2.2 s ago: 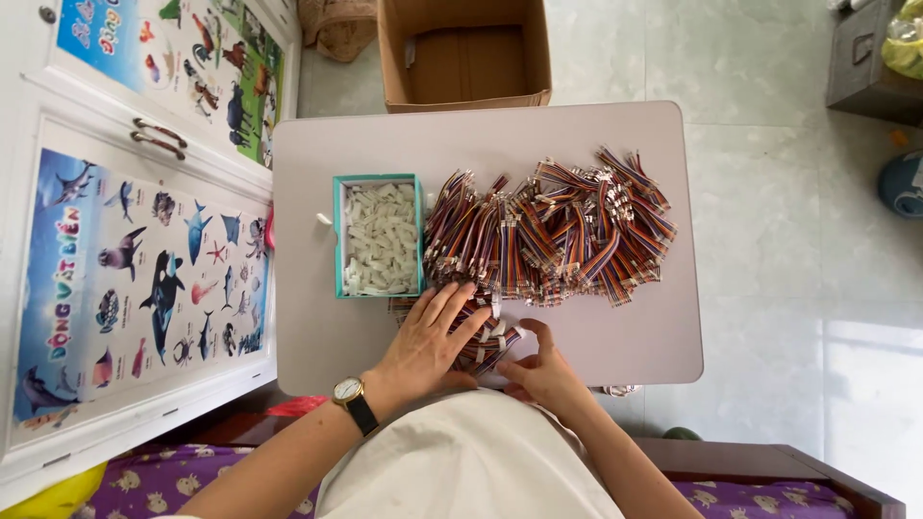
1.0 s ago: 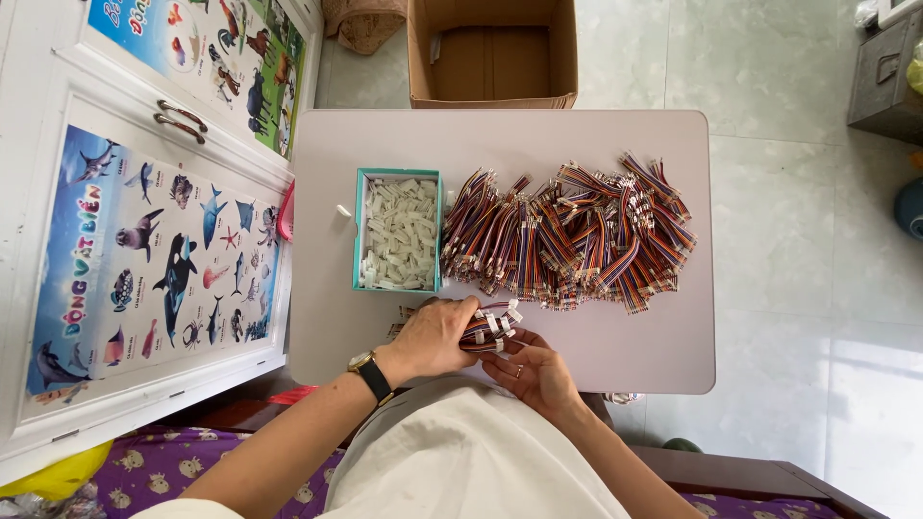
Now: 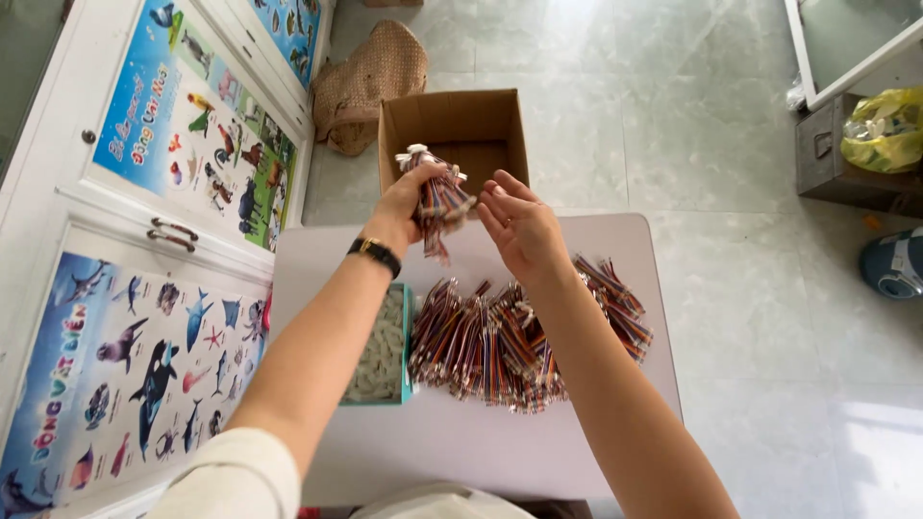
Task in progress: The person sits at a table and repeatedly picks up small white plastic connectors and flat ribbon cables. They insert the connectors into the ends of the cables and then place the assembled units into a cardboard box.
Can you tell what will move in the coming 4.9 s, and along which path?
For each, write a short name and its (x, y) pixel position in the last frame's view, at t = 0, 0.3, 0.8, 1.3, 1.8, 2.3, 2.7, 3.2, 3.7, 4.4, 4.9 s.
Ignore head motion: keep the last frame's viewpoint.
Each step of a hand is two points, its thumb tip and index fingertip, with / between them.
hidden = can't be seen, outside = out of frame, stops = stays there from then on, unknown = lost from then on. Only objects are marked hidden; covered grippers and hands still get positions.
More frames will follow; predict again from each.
bundle of ribbon cables with white connectors: (437, 199) (462, 174) (450, 174) stops
handful of white plastic connectors: hidden hidden hidden hidden (358, 333) (353, 348) (411, 359) (603, 429) hidden hidden (543, 436)
multicolored ribbon cable: hidden hidden hidden hidden hidden hidden hidden (556, 358) (507, 369) (486, 454) (472, 446)
left hand: (446, 161)/(450, 175) (418, 143)/(418, 171) (314, 263)/(315, 262) (321, 333)/(324, 322) (311, 345)/(315, 303) (322, 338)/(336, 315) (336, 333)/(338, 317) (546, 364)/(552, 364) (512, 411)/(527, 398) (512, 438)/(518, 447) (502, 418)/(510, 426)
right hand: (497, 191)/(500, 175) (551, 222)/(546, 213) (370, 331)/(354, 317) (360, 357)/(346, 347) (354, 300)/(343, 311) (362, 314)/(355, 328) (423, 310)/(397, 332) (611, 385)/(588, 383) (507, 419)/(501, 441) (524, 400)/(512, 404) (521, 383)/(507, 391)

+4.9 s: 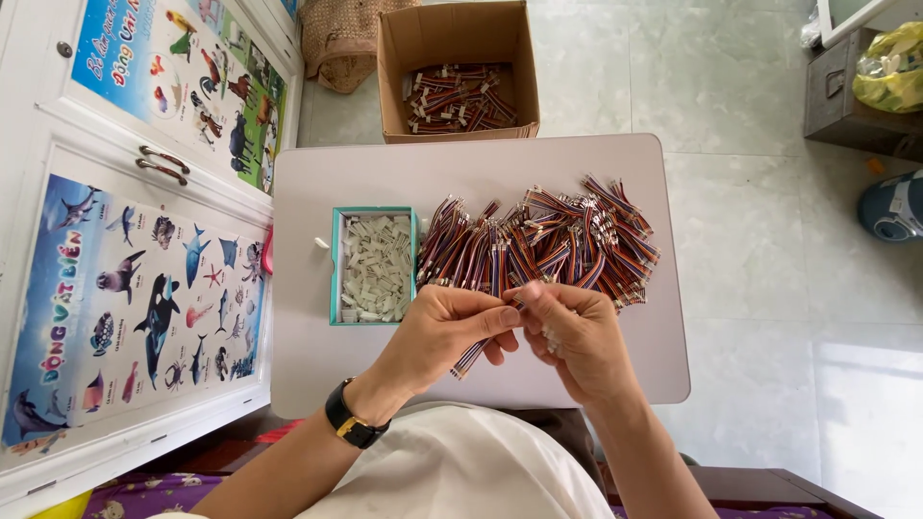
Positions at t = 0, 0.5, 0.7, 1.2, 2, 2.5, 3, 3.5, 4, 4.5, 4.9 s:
handful of white plastic connectors: (551, 339) (534, 333) (527, 330) (410, 260) (459, 299) (505, 350) (543, 353) (556, 355) (559, 357) (550, 324) (552, 327)
multicolored ribbon cable: (479, 346) (474, 344) (466, 349) (363, 303) (382, 309) (419, 329) (432, 339) (441, 338) (447, 339) (457, 327) (466, 343)
left hand: (511, 316)/(518, 326) (499, 337)/(507, 346) (493, 336)/(501, 342) (373, 270)/(388, 272) (411, 296)/(422, 299) (451, 335)/(457, 343) (472, 338)/(475, 347) (482, 336)/(485, 344) (485, 339)/(488, 346) (494, 334)/(491, 343) (492, 334)/(502, 352)
right hand: (529, 287)/(515, 297) (534, 292)/(509, 296) (522, 287)/(500, 283) (392, 214)/(388, 233) (442, 271)/(414, 255) (473, 322)/(462, 319) (508, 326)/(493, 312) (517, 328)/(504, 310) (518, 334)/(508, 315) stops

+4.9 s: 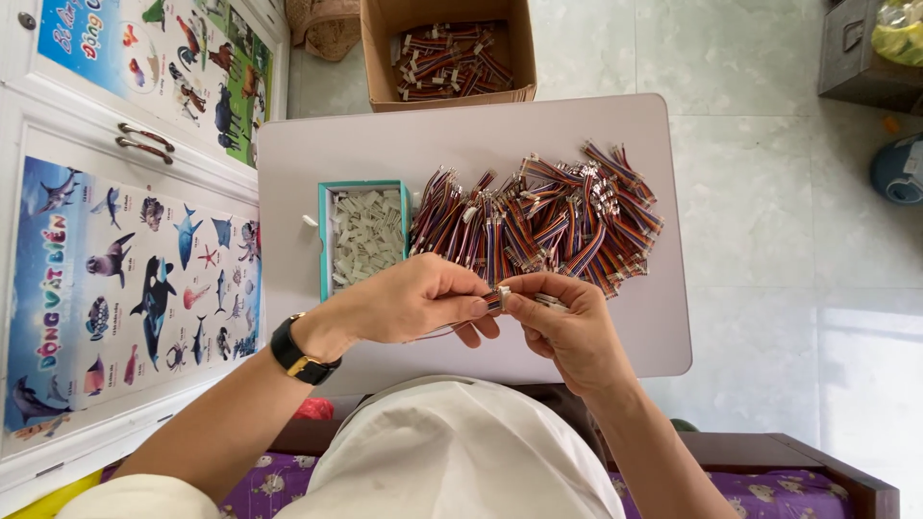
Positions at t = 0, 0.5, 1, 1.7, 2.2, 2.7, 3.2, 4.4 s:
handful of white plastic connectors: (547, 301) (538, 307) (539, 307) (548, 337) (556, 352) (586, 341) (565, 339) (572, 322)
multicolored ribbon cable: (454, 319) (450, 309) (452, 308) (467, 293) (460, 312) (471, 317) (481, 322) hidden
multicolored ribbon cable: hidden hidden hidden hidden hidden (590, 245) (549, 256) (488, 312)
left hand: (483, 309)/(493, 327) (477, 308)/(472, 334) (482, 304)/(473, 336) (493, 300)/(479, 303) (479, 314)/(474, 315) (579, 270)/(565, 256) (548, 285)/(558, 278) (508, 297)/(522, 299)
right hand: (509, 304)/(508, 291) (501, 307)/(502, 297) (498, 306)/(498, 298) (516, 295)/(510, 289) (538, 308)/(533, 314) (588, 294)/(576, 298) (551, 297)/(543, 295) (558, 288)/(521, 263)

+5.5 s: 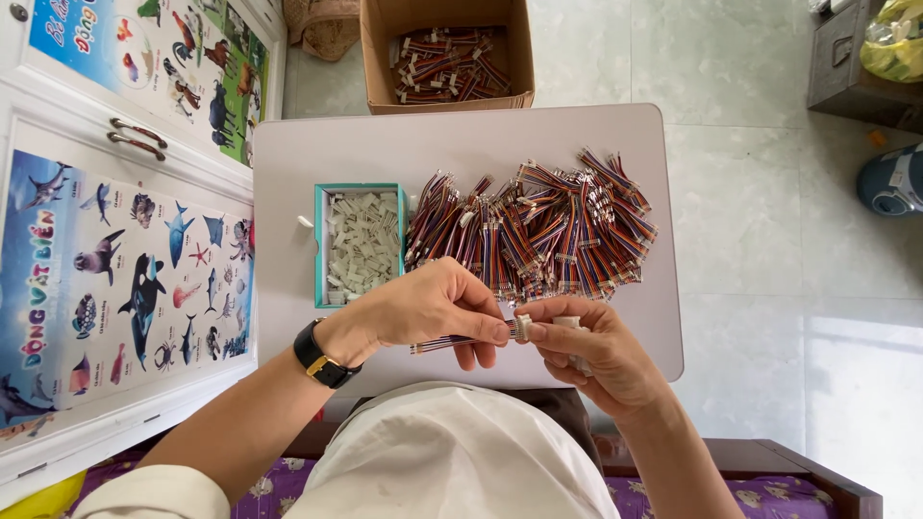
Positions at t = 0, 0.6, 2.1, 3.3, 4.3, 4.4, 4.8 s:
handful of white plastic connectors: (575, 353) (558, 321) (561, 343) (559, 349) (550, 340) (546, 338) (527, 339)
multicolored ribbon cable: (460, 339) (470, 315) (486, 299) (479, 310) (467, 323) stops
left hand: (504, 342)/(504, 345) (501, 321)/(496, 349) (504, 314)/(500, 300) (501, 311)/(492, 318) (492, 292)/(501, 277) (495, 291)/(497, 284) (497, 296)/(498, 298)
right hand: (538, 333)/(525, 311) (517, 323)/(517, 310) (532, 303)/(523, 292) (529, 306)/(520, 297) (536, 295)/(524, 304) (532, 292)/(518, 301) (507, 309)/(503, 316)

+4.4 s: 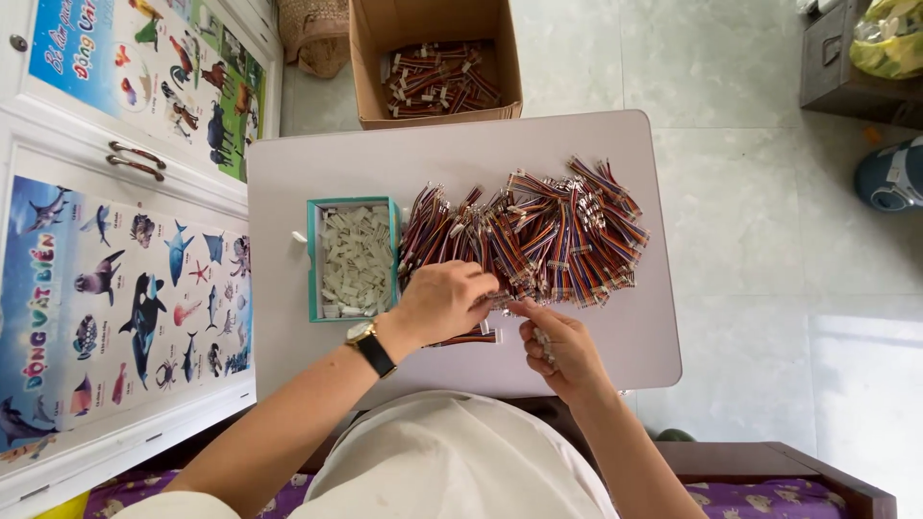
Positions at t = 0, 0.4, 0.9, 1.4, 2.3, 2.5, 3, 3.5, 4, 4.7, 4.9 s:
handful of white plastic connectors: (544, 345) (524, 346) (540, 320) (560, 287) (541, 361) (544, 363) (562, 361) (563, 361) (559, 358) (550, 323) (543, 323)
multicolored ribbon cable: (493, 298) (496, 282) (481, 292) (482, 334) (466, 346) (464, 353) (452, 342) (452, 341) (450, 337) (467, 326) (466, 325)
left hand: (491, 299)/(492, 292) (491, 305)/(494, 306) (484, 261)/(499, 263) (511, 302)/(522, 309) (490, 328)/(504, 338) (491, 337)/(502, 348) (490, 340)/(493, 347) (490, 341)/(496, 345) (493, 335)/(495, 341) (498, 331)/(497, 349) (491, 327)/(482, 347)
right hand: (527, 299)/(515, 308) (503, 316)/(499, 323) (494, 332)/(488, 330) (522, 271)/(514, 276) (513, 322)/(492, 312) (513, 330)/(491, 318) (526, 332)/(510, 313) (523, 332)/(510, 311) (524, 331)/(510, 311) (519, 324)/(514, 317) (512, 323)/(510, 315)

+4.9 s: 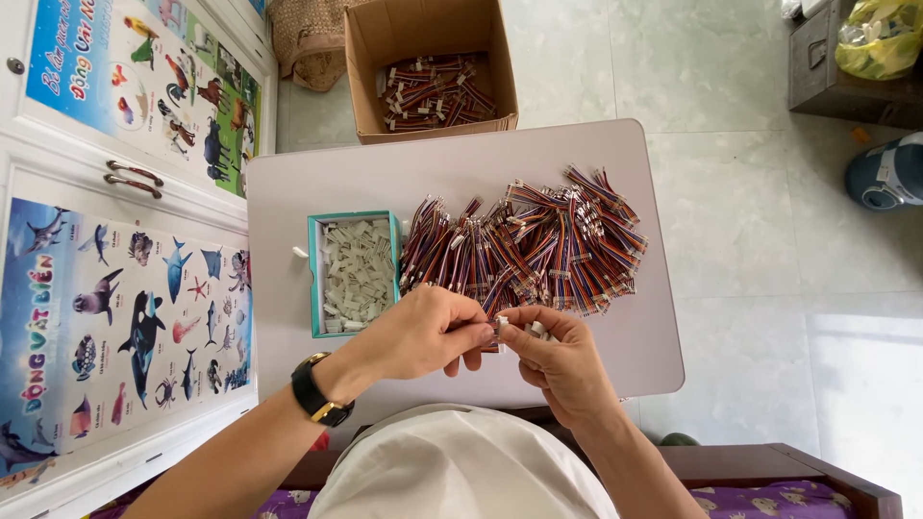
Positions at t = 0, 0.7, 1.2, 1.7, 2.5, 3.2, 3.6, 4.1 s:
handful of white plastic connectors: (538, 332) (535, 336) hidden hidden (578, 342) (551, 331) (524, 340) (541, 364)
multicolored ribbon cable: hidden hidden (569, 245) (571, 254) (498, 320) (479, 344) (475, 345) (465, 371)
left hand: (486, 338)/(478, 358) (481, 341)/(473, 364) (456, 343)/(454, 334) (490, 323)/(496, 325) (516, 300)/(534, 303) (500, 328)/(513, 334) (497, 330)/(508, 339) (485, 365)/(498, 377)
right hand: (507, 332)/(505, 324) (498, 338)/(494, 329) (577, 267)/(572, 275) (573, 263)/(573, 272) (550, 302)/(533, 302) (540, 304)/(500, 274) (517, 296)/(512, 309) (515, 376)/(493, 347)

